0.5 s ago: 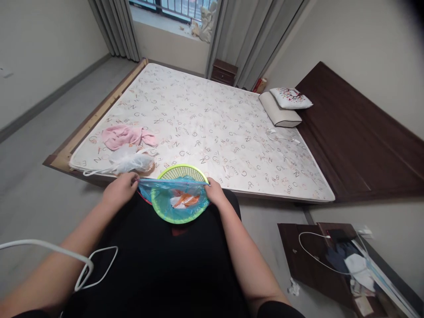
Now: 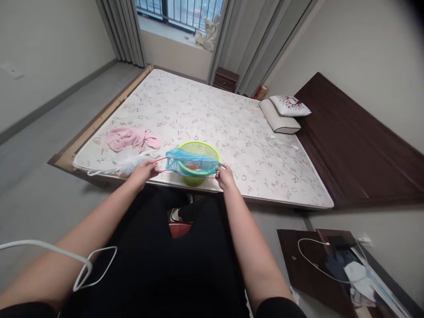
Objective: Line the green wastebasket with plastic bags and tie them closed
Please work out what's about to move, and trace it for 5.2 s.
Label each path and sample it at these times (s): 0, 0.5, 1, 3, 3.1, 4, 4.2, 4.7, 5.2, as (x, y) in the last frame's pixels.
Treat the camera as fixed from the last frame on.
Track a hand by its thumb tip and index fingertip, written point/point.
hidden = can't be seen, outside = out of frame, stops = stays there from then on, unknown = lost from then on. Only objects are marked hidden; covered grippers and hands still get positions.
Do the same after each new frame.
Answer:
blue plastic bag with red drawstring: (193, 163) (209, 162) (216, 152) (257, 181) (218, 172) (202, 238) (196, 230) (200, 237) (194, 234)
green mesh wastebasket: (197, 164) (209, 169) stops
left hand: (157, 165)/(155, 164) (173, 124)/(170, 126) (207, 90)/(206, 101) unknown
right hand: (216, 167)/(220, 165) (233, 140)/(232, 132) (245, 117)/(237, 97) unknown

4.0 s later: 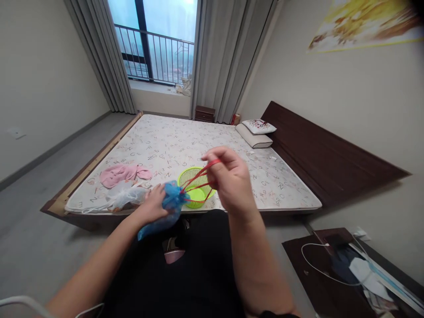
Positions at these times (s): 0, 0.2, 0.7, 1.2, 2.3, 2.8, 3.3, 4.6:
blue plastic bag with red drawstring: (167, 210) (175, 226) (177, 232) (176, 233) (159, 235) (162, 235) (169, 233) (148, 227)
right hand: (211, 152)/(208, 158) (183, 162)/(183, 166) (194, 166)/(196, 168) (202, 162)/(197, 166) (172, 221)/(167, 222) (178, 200)/(176, 195) (185, 189)/(177, 193) (152, 205)/(152, 206)

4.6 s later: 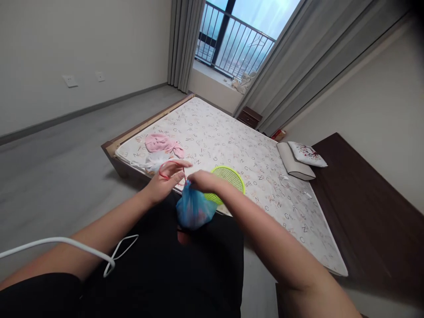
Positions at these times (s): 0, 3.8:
blue plastic bag with red drawstring: (195, 208) (217, 152)
pink towel: (163, 144) (223, 158)
left hand: (184, 172)/(184, 169) (231, 139)/(229, 138)
right hand: (191, 186)/(191, 187) (205, 201)/(209, 204)

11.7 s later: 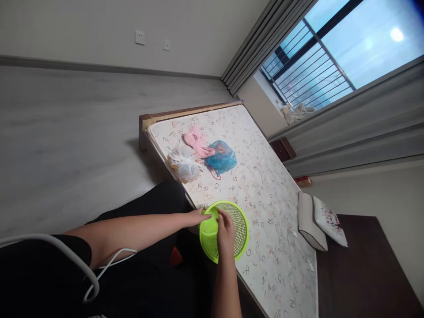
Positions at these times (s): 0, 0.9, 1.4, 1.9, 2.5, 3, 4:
blue plastic bag with red drawstring: (221, 157) (221, 157) (221, 157) (221, 157) (220, 181) (216, 188) (215, 189)
green mesh wastebasket: (223, 231) (255, 234) (254, 226) stops
right hand: (221, 216)/(219, 211) (255, 256)/(261, 259) (235, 235)/(228, 231) (226, 223)/(221, 222) (219, 220)/(220, 215) (208, 226)/(209, 224) (212, 225)/(211, 225)

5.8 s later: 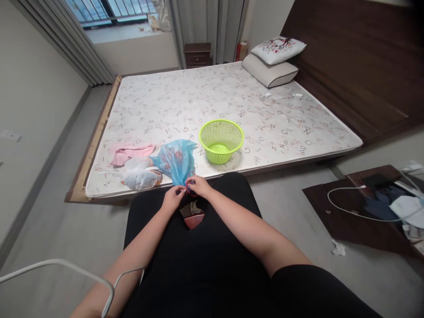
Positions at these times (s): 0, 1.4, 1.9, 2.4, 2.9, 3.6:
blue plastic bag with red drawstring: (176, 161) (176, 161) (177, 163) (184, 169) (179, 166) (182, 175)
left hand: (185, 190)/(185, 189) (178, 182)/(178, 185) (185, 186)/(186, 187) (181, 191)/(183, 187) (175, 187)/(173, 183) (124, 197)/(122, 206)
right hand: (189, 185)/(186, 184) (183, 187)/(186, 193) (181, 190)/(183, 189) (210, 163)/(207, 167) (193, 170)/(191, 178) (197, 173)/(194, 176)

